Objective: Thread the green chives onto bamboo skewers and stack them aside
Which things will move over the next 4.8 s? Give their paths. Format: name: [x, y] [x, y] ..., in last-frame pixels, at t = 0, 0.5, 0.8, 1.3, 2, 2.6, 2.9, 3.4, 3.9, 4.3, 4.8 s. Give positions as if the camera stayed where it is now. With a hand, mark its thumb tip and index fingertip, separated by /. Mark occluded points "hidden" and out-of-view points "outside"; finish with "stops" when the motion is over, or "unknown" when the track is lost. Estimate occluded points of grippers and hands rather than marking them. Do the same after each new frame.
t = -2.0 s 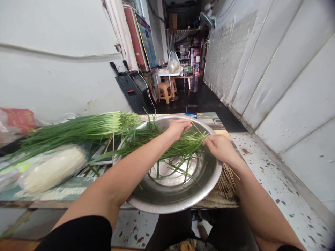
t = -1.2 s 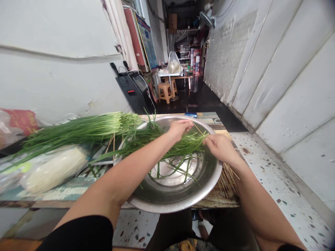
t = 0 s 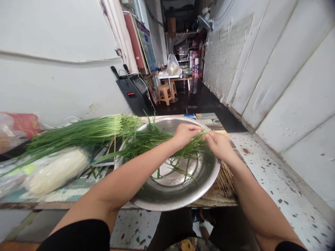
left hand: [202, 132]/[203, 131] [186, 134]/[188, 134] [190, 140]/[191, 139] [185, 131]/[187, 133] [188, 127]/[190, 126] [188, 127]/[190, 126] [189, 128]/[192, 126] [188, 146]/[186, 147] [191, 154]/[191, 151] [190, 136]/[192, 136] [190, 128]/[190, 128]
right hand: [207, 136]/[203, 141] [207, 141]/[204, 147] [206, 140]/[204, 147] [206, 141]/[204, 146] [206, 141]/[203, 148] [206, 141]/[203, 148] [206, 141]/[203, 147] [205, 140]/[203, 145] [204, 143]/[206, 151] stops

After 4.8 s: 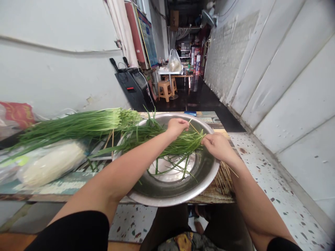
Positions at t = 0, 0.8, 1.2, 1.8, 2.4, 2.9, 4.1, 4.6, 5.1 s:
left hand: [190, 125]/[190, 125] [189, 124]/[188, 124] [197, 133]/[199, 132] [187, 138]/[189, 136] [188, 125]/[189, 124] [190, 124]/[190, 123] [193, 127]/[194, 125] [181, 135]/[183, 136] [189, 126]/[189, 128]

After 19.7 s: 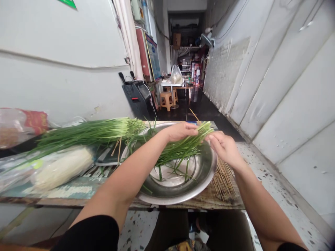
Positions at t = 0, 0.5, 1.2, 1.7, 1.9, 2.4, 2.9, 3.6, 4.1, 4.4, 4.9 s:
bamboo skewer threaded with green chives: [201, 133] [214, 96] [199, 145] [199, 154] [199, 153] [200, 156] [199, 155] [193, 150] [195, 151] stops
loose green chives: [145, 138] [145, 138] [145, 138] [145, 138] [145, 138] [171, 150] stops
left hand: [201, 134]/[205, 135] [200, 97]/[205, 100] [195, 165]/[197, 153] [178, 150]/[180, 149] [187, 145]/[188, 145] [177, 160]/[186, 140] unknown
right hand: [210, 136]/[205, 142] [227, 99]/[218, 107] [210, 145]/[211, 154] [208, 154]/[212, 164] [209, 154]/[213, 164] [209, 155]/[214, 167] [207, 154]/[213, 164] [203, 146]/[207, 154] stops

